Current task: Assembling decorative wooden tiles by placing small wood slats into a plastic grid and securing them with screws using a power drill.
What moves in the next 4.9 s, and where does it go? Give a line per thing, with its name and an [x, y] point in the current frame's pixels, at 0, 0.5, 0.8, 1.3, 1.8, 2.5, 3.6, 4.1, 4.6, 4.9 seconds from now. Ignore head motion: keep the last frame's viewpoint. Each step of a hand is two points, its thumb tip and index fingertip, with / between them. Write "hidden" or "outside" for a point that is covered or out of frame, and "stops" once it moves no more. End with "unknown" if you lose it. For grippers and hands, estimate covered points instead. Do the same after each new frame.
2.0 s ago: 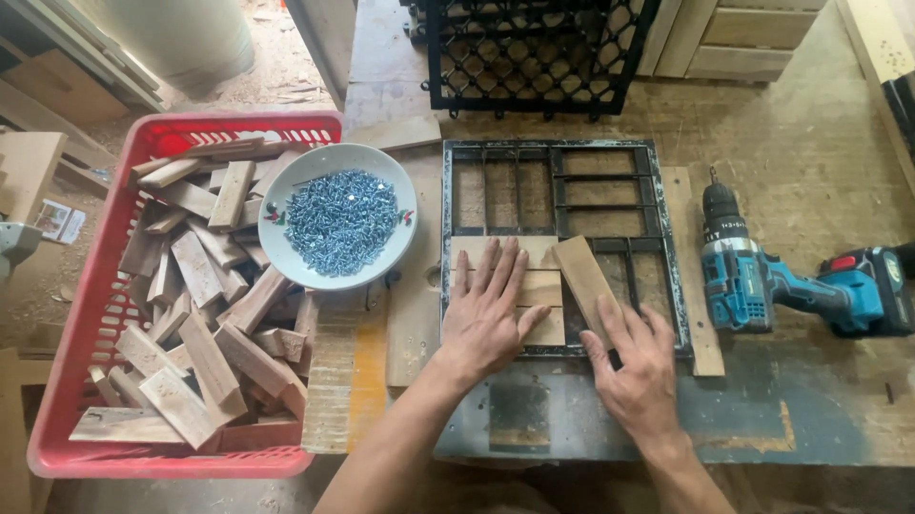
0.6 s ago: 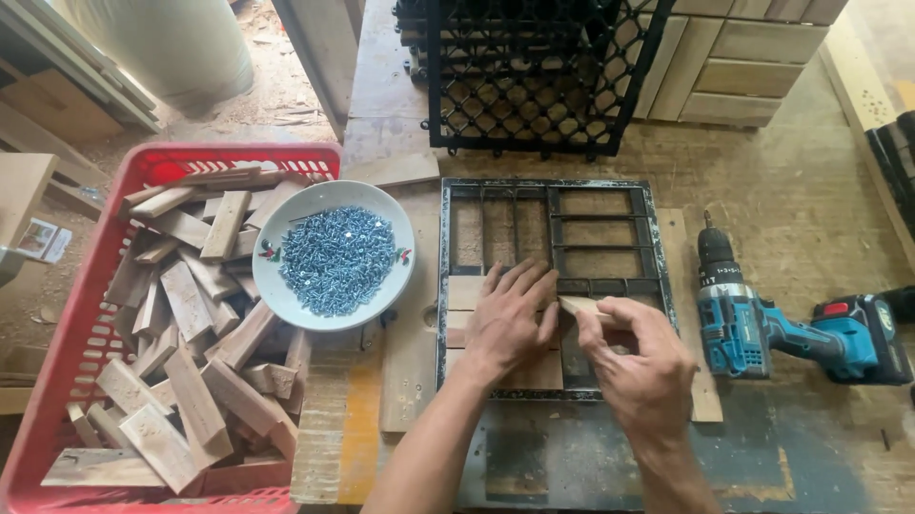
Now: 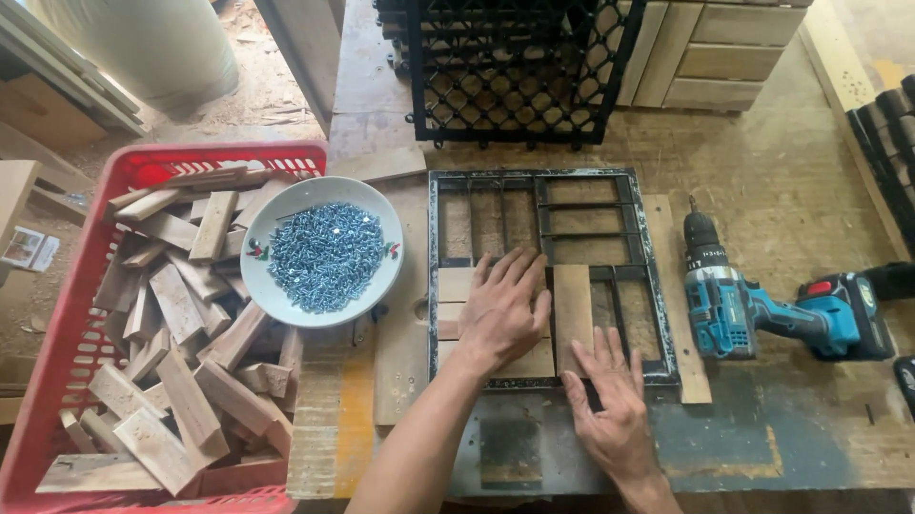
pinkish wood slat: [237, 400] [237, 400] [237, 400] [237, 400] [238, 391] [339, 374] [604, 318] [606, 315] [606, 315] [609, 322]
left hand: [551, 294]/[547, 258] [579, 304]/[555, 254] [575, 319]/[559, 263] [252, 437]/[244, 423] [281, 401]/[238, 407] [321, 415]/[338, 443] [605, 314]/[584, 255] [589, 319]/[580, 258] [560, 285]/[554, 259] [484, 327]/[411, 284]
right hand: [568, 383]/[577, 344] [569, 384]/[570, 346] [567, 374]/[570, 339] [399, 419]/[383, 381] [293, 427]/[277, 404] [357, 388]/[347, 350] [611, 373]/[607, 340] [585, 373]/[602, 295] [540, 387]/[562, 314] [562, 388]/[564, 315]

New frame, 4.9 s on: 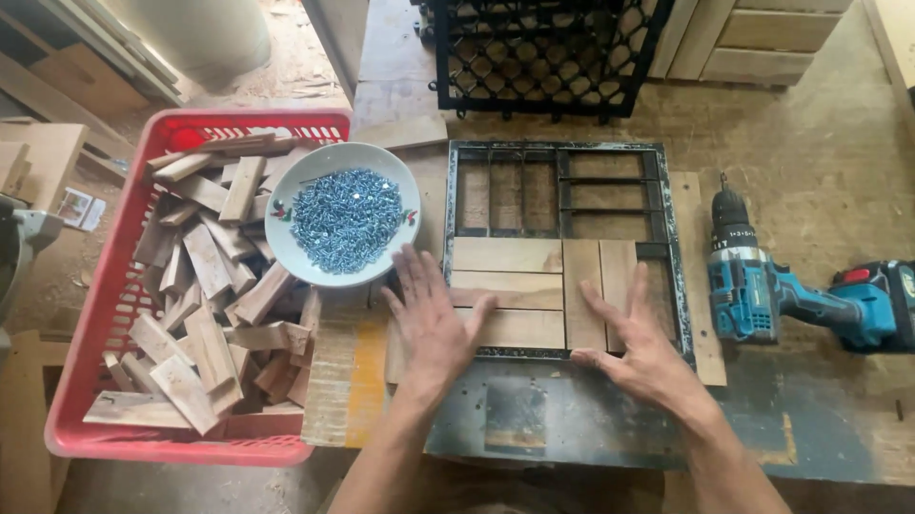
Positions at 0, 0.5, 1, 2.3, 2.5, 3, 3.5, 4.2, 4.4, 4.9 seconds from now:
pale yellowish wood slat: hidden hidden hidden [190, 399] [173, 408] [186, 374] [198, 370] [515, 283] [673, 294] [660, 300]
light brown wood slat: hidden hidden hidden [237, 434] [240, 442] [180, 434] [200, 392] [419, 327] [498, 307] [521, 291]
left hand: [496, 298]/[426, 253] [540, 334]/[453, 260] [432, 347]/[415, 313] [225, 406]/[239, 397] [205, 410]/[222, 384] [144, 429]/[198, 378] [210, 361]/[197, 358] [413, 301]/[411, 279] [501, 278]/[495, 262] [530, 275]/[513, 244]
right hand: [571, 361]/[578, 290] [554, 362]/[568, 286] [499, 309]/[526, 250] [208, 443]/[234, 402] [194, 442]/[219, 389] [221, 430]/[205, 387] [231, 372]/[218, 363] [529, 313]/[535, 274] [653, 324]/[673, 289] [633, 324]/[651, 300]

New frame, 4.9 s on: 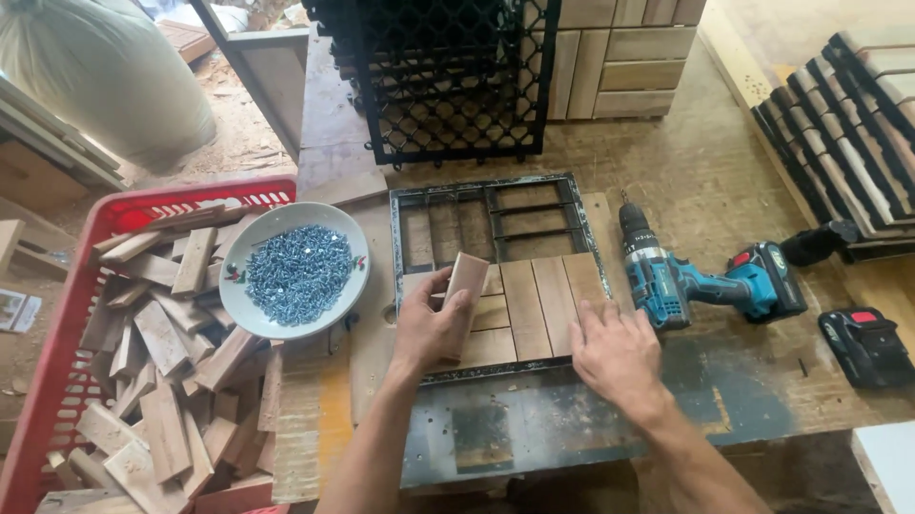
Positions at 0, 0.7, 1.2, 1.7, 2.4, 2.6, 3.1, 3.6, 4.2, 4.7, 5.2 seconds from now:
light brown wood slat: [462, 304] [470, 271] [543, 222] [537, 238] [548, 238] stops
beige wood slat: hidden hidden hidden hidden hidden hidden [263, 380] [171, 446] [312, 368] [473, 226] [473, 224]
left hand: [469, 290]/[451, 265] [478, 267]/[459, 245] [492, 228]/[491, 205] [502, 273]/[506, 235] [508, 327]/[496, 275] [395, 399]/[373, 354] [272, 405]/[275, 402] [176, 461]/[216, 445] [328, 393]/[281, 334] [471, 244]/[462, 225] [476, 228]/[468, 216]
right hand: [570, 322]/[583, 300] [487, 303]/[509, 257] [574, 239]/[564, 213] [580, 242]/[546, 247] [500, 289]/[508, 262] [403, 358]/[383, 331] [293, 422]/[269, 398] [211, 406]/[219, 364] [364, 377]/[347, 332] [470, 267]/[499, 242] [477, 271]/[485, 251]

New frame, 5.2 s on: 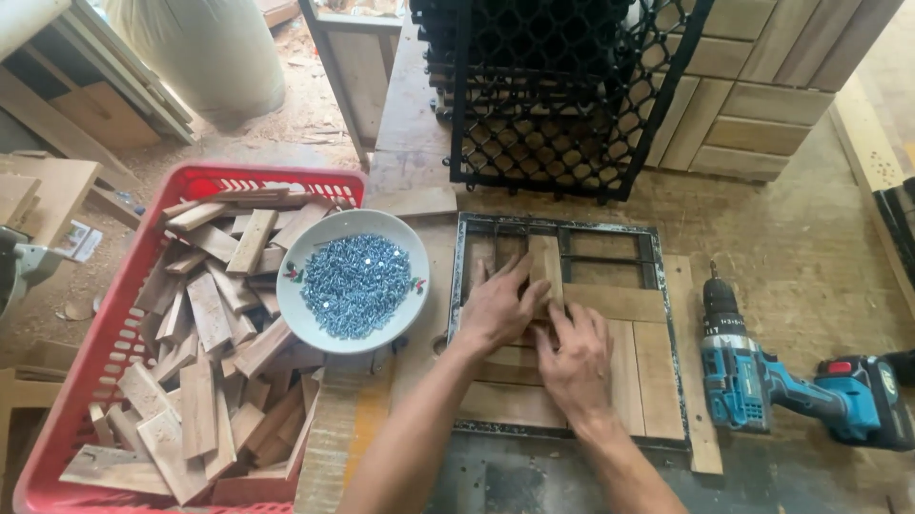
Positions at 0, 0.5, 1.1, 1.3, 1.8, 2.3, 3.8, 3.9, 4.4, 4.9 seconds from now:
pink streaked wood slat: [265, 347] [265, 347] [265, 347] [265, 347] [265, 347] [265, 347] [291, 331] [299, 345] [188, 382] [188, 382]
left hand: [548, 281]/[538, 262] [513, 261]/[512, 237] [525, 266]/[528, 246] [538, 256]/[542, 228] [562, 259]/[552, 235] [438, 382]/[437, 355] [285, 358]/[274, 335] [299, 373]/[273, 350] [278, 371]/[280, 326] [204, 389]/[222, 381]
right hand: [538, 323]/[549, 302] [550, 268]/[562, 263] [529, 309]/[546, 290] [535, 306]/[544, 288] [533, 316]/[542, 286] [532, 334]/[551, 308] [279, 421]/[295, 400] [281, 418]/[296, 401] [276, 425]/[291, 402] [282, 425]/[300, 395]

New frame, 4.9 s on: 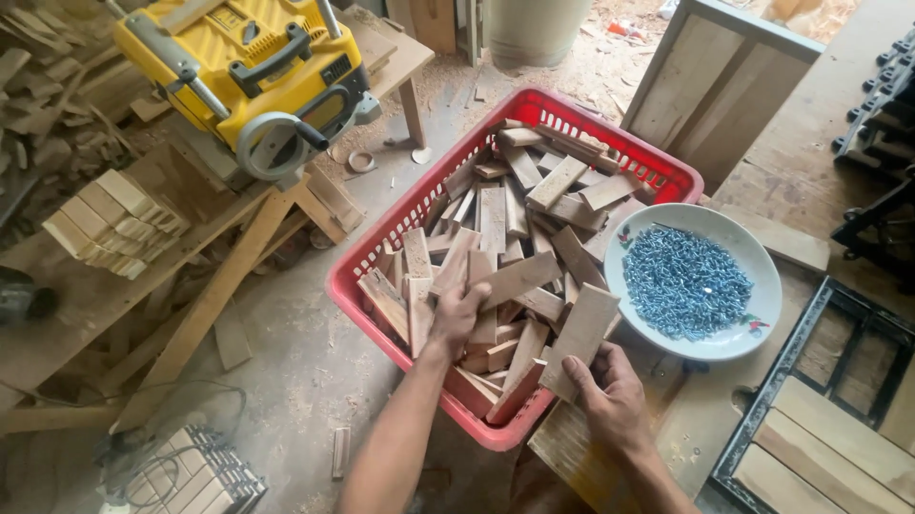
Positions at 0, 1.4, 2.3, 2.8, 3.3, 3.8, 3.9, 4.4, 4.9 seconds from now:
cream wood slat: [579, 343] [629, 391] [880, 361] [878, 366] [889, 362] stops
dark brown wood slat: [515, 280] [596, 386] [797, 406] [801, 404] [851, 324] [827, 327] [830, 326] [843, 337] [843, 337]
reddish wood slat: hidden [476, 353] [548, 353] stops
left hand: [490, 283]/[490, 283] [479, 310]/[479, 315] [816, 405]/[785, 382] [825, 399]/[800, 371] [873, 358]/[883, 305] [843, 355]/[857, 321] [845, 355]/[850, 320] [912, 387]/[868, 323] [904, 396]/[880, 326]
right hand: [571, 363]/[578, 343] [597, 407]/[595, 362] [837, 364]/[880, 367] [828, 387]/[857, 374] [814, 421]/[839, 385] [816, 424]/[879, 388] [817, 423]/[879, 386] [906, 396]/[912, 370] outside

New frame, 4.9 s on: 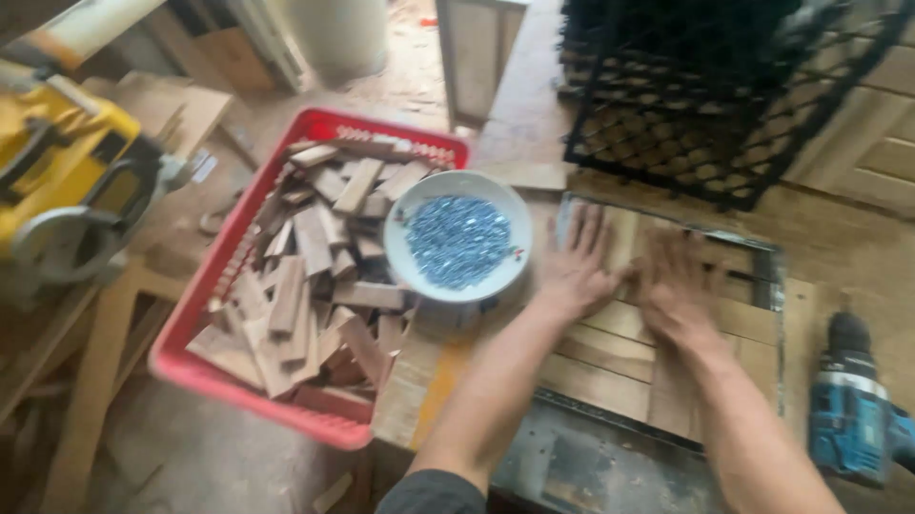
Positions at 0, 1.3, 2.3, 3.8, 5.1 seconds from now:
reddish wood slat: [363, 347] [294, 367] [691, 306] hidden hidden
speckled light wood slat: hidden hidden hidden [365, 369] [303, 362]
left hand: [629, 276]/[604, 228] [260, 364]/[333, 334] [665, 277]/[645, 258] [342, 373]/[345, 362] [325, 375]/[304, 346]
right hand: [637, 268]/[651, 235] [427, 399]/[411, 368] [705, 340]/[722, 292] [470, 392]/[477, 339] [333, 392]/[329, 380]

